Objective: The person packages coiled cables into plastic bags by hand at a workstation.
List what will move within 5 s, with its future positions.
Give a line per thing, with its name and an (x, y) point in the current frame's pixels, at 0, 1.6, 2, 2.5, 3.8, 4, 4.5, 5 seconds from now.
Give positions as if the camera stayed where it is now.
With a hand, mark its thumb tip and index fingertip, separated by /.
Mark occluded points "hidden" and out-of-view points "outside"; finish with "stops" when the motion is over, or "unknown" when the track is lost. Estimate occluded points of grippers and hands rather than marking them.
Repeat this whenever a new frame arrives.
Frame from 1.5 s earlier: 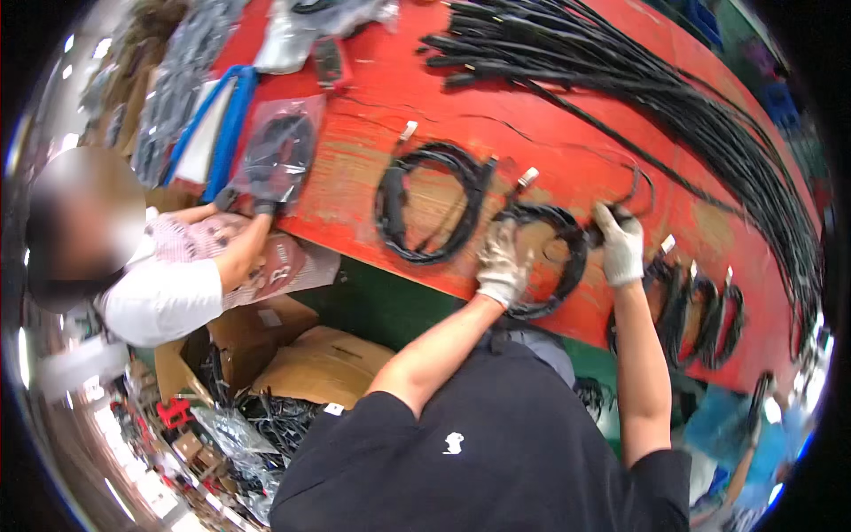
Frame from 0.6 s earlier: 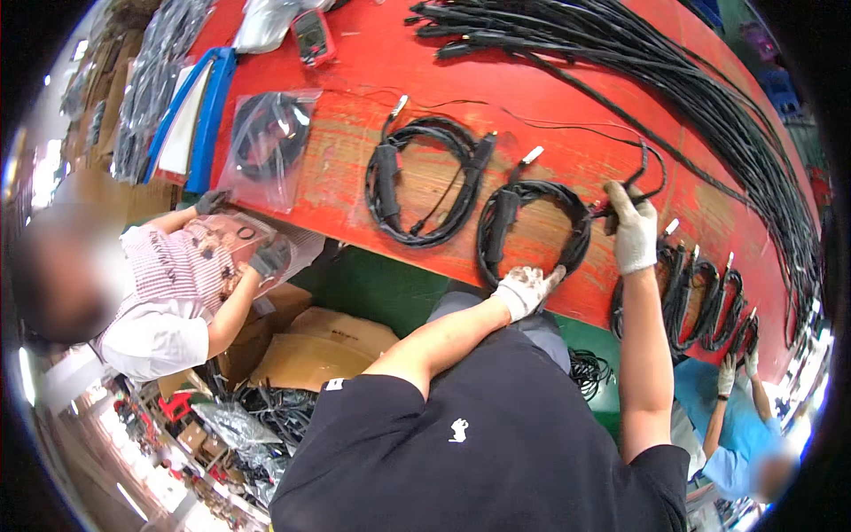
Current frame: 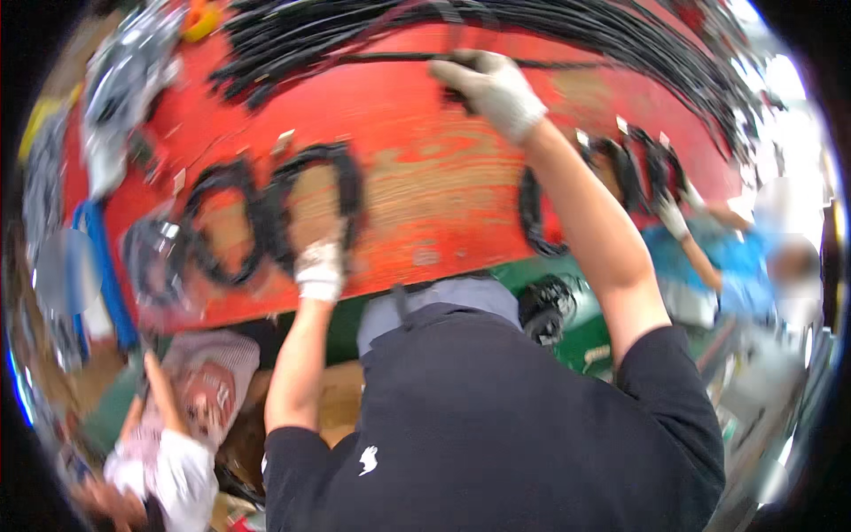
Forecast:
red and black multimeter probes: (456, 66) (505, 89) (513, 109) (500, 130) (459, 54) (474, 46) (467, 81) (459, 94)
coiled black torch cable: (223, 223) (223, 223) (223, 223) (223, 223) (223, 223) (164, 244) (156, 249) (156, 249)
coiled black torch cable: (314, 209) (335, 195) (335, 195) (335, 195) (264, 219) (235, 228) (211, 233) (211, 233)
coiled black torch cable: (552, 206) (508, 249) (511, 248) (501, 250) (441, 206) (441, 206) (441, 206) (379, 210)
left hand: (349, 258)/(345, 223) (553, 228)/(566, 194) (502, 302)/(486, 284) (491, 271)/(475, 265) (314, 196)/(297, 178) (281, 209)/(264, 197) (400, 210)/(384, 182) (363, 224)/(353, 192)
right hand: (440, 66)/(442, 77) (488, 72)/(495, 83) (498, 84)/(504, 97) (484, 102)/(490, 115) (445, 47)/(439, 56) (460, 31)/(453, 42) (451, 69)/(445, 80) (443, 85)/(441, 97)

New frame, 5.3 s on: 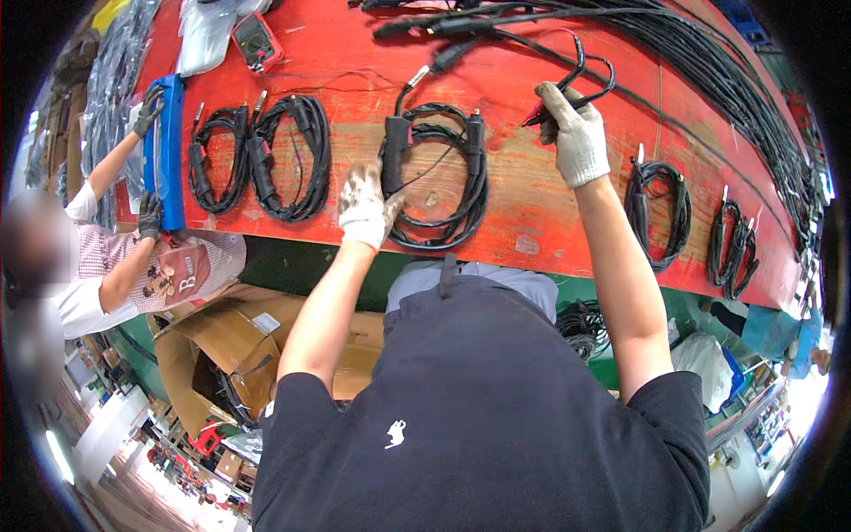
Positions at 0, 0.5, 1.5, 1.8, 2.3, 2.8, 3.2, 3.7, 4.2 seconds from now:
red and black multimeter probes: (561, 98) (553, 164) (526, 108) (525, 107) (524, 108) (528, 108) (525, 116) (541, 116) (551, 126)
left hand: (402, 196)/(384, 165) (408, 178)/(403, 162) (477, 167)/(483, 148) (476, 165)/(482, 145) (478, 169)/(483, 149) (479, 166)/(485, 148) (482, 169)/(484, 152) (448, 158)/(423, 129) (430, 151)/(392, 129)
right hand: (548, 88)/(542, 98) (543, 160)/(533, 170) (508, 100)/(504, 111) (503, 104)/(498, 111) (501, 109)/(496, 112) (506, 105)/(503, 116) (503, 117)/(498, 121) (528, 107)/(522, 112) (533, 116)/(530, 124)

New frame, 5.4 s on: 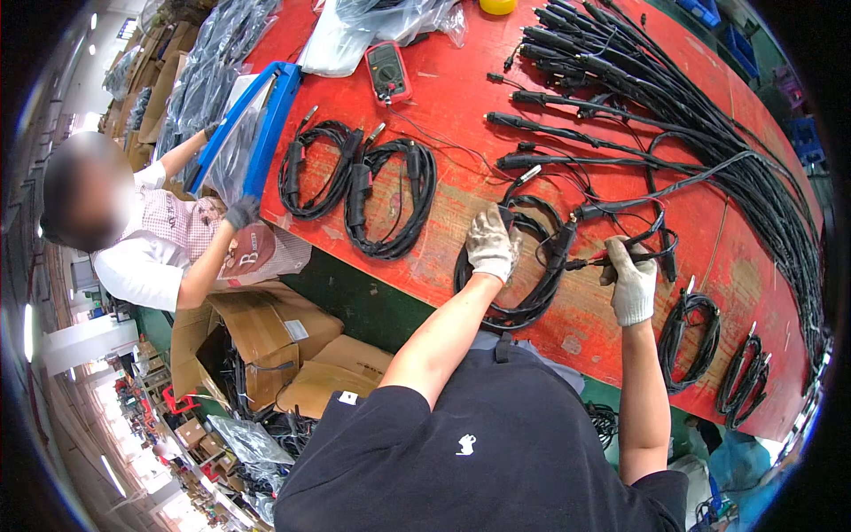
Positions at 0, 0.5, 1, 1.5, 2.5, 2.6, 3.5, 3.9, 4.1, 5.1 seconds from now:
red and black multimeter probes: (628, 250) (629, 264) (642, 253) (656, 275) (673, 276) (672, 268) (667, 215) (686, 207) (681, 212) (651, 232)
coiled black torch cable: (513, 262) (515, 263) (520, 261) (518, 261) (479, 226) stops
coiled black torch cable: (689, 340) (689, 340) (689, 340) (689, 340) (689, 340) (675, 344) (575, 297) (583, 287) stops
long uncoiled black cable: (652, 197) (652, 197) (652, 197) (652, 197) (652, 197) (652, 197) (652, 197) (615, 158) (600, 138) (603, 161)
left hand: (518, 230)/(492, 202) (531, 252)/(519, 220) (552, 278)/(552, 266) (531, 318)/(524, 303) (663, 347)/(672, 353) (650, 378)/(660, 372) (535, 331)/(553, 306) (584, 189)/(583, 186) (564, 150)/(566, 146) (585, 255)/(585, 243)
right hand: (617, 241)/(612, 243) (622, 245)/(616, 249) (630, 242)/(621, 248) (644, 268)/(634, 273) (658, 285)/(648, 289) (659, 274)/(648, 272) (652, 208)/(647, 218) (671, 201)/(661, 203) (665, 208)/(656, 210) (642, 222)/(633, 228)

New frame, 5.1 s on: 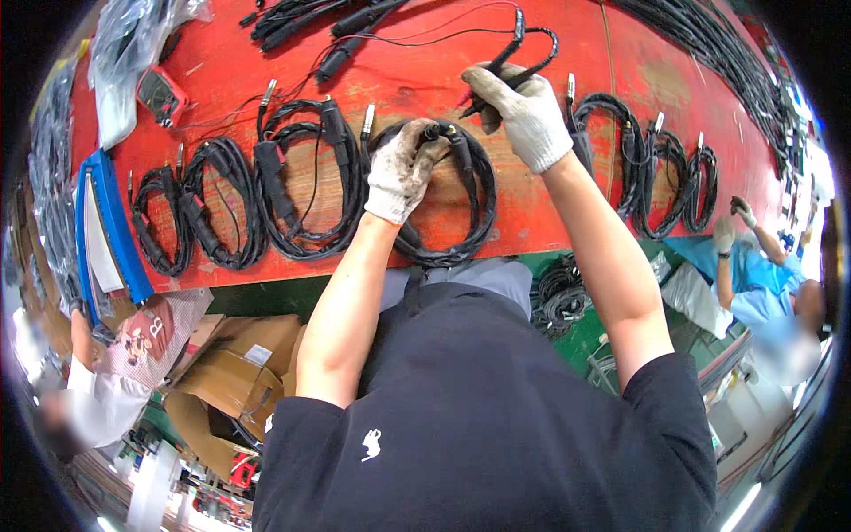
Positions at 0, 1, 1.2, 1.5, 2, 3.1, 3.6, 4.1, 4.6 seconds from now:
red and black multimeter probes: (499, 77) (492, 86) (493, 88) (496, 96) (518, 92) (517, 105) (518, 107) (524, 108) (526, 111)
left hand: (439, 142)/(434, 129) (455, 148)/(450, 132) (453, 151)/(451, 131) (457, 152)/(452, 127) (416, 178)/(362, 162) (420, 170)/(371, 156) (417, 169)/(372, 156) (416, 171)/(370, 157) (425, 174)/(379, 159)
right hand: (477, 72)/(473, 84) (468, 84)/(468, 100) (466, 91)/(467, 105) (474, 91)/(472, 102) (495, 83)/(495, 98) (507, 91)/(502, 98) (507, 94)/(502, 96) (508, 96)/(504, 101) (513, 99)/(509, 105)

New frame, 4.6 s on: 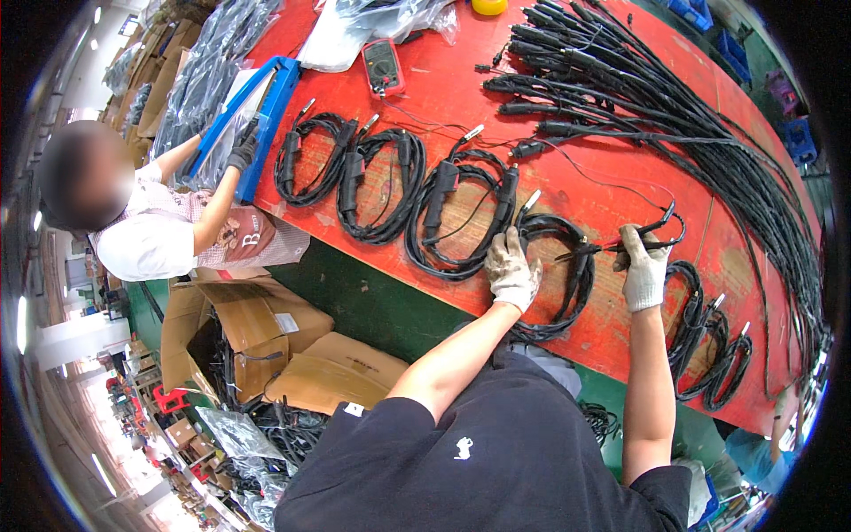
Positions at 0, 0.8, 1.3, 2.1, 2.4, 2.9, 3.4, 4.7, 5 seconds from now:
red and black multimeter probes: (636, 239) (632, 232) (679, 230) (703, 237) (702, 252) (676, 246) (688, 270) (671, 264) (667, 268)
coiled black torch cable: (678, 319) (678, 319) (678, 319) (676, 323) (654, 319) (626, 306) stops
left hand: (538, 258)/(514, 228) (580, 247)/(585, 235) (560, 333)/(571, 301) (627, 365)/(645, 354) (612, 358)/(616, 349) (650, 336)/(656, 325) (650, 324)/(652, 310) (636, 301)/(639, 292) (633, 304)/(636, 293)
right hand: (632, 227)/(626, 231) (619, 221)/(613, 226) (672, 221)/(663, 228) (693, 230)/(699, 245) (689, 250)/(690, 260) (668, 253)/(673, 263) (679, 269)/(676, 278) (660, 265)/(653, 264) (659, 267)/(654, 268)

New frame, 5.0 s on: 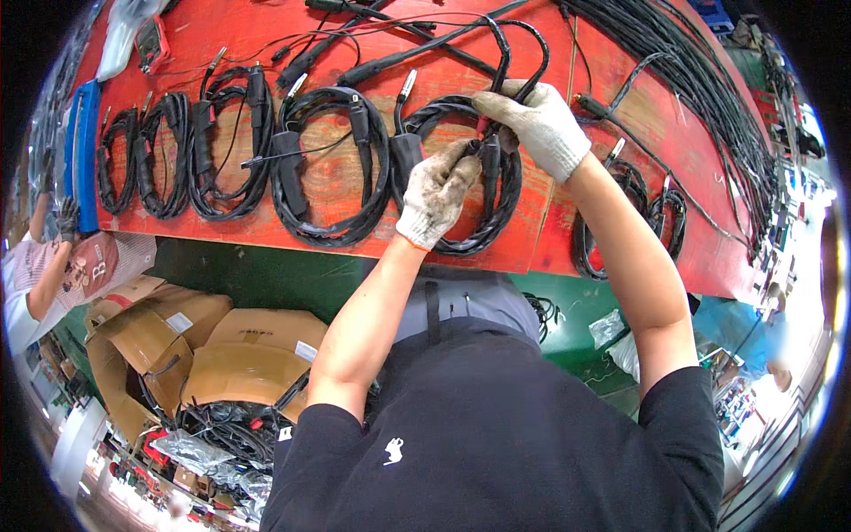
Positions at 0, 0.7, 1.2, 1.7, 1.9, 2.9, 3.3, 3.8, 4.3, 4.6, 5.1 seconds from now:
red and black multimeter probes: (503, 98) (525, 83) (509, 60) (509, 67) (506, 67) outside (505, 43) (386, 176) (460, 63) (395, 80) (508, 89)
long uncoiled black cable: (332, 37) (332, 37) (332, 37) (332, 37) (332, 37) (332, 37) (332, 37) outside outside outside outside
long uncoiled black cable: (425, 48) (425, 48) (425, 48) (425, 48) (425, 48) (425, 48) (425, 48) (471, 25) outside outside outside
left hand: (474, 164)/(479, 148) (435, 148)/(406, 123) (443, 146)/(410, 119) (443, 147)/(412, 119) (438, 152)/(409, 124) (474, 247)/(488, 228) (363, 125)/(362, 112) (401, 73)/(432, 31) outside (287, 48)/(305, 23) (191, 109)/(183, 86)
right hand: (485, 98)/(482, 104) (497, 73)/(501, 89) (487, 58)/(489, 73) (488, 64)/(491, 78) (484, 69)/(488, 84) outside/(466, 2) (483, 51)/(492, 55) (398, 191)/(398, 171) (453, 80)/(465, 73) (427, 68)/(417, 42) (519, 91)/(522, 84)

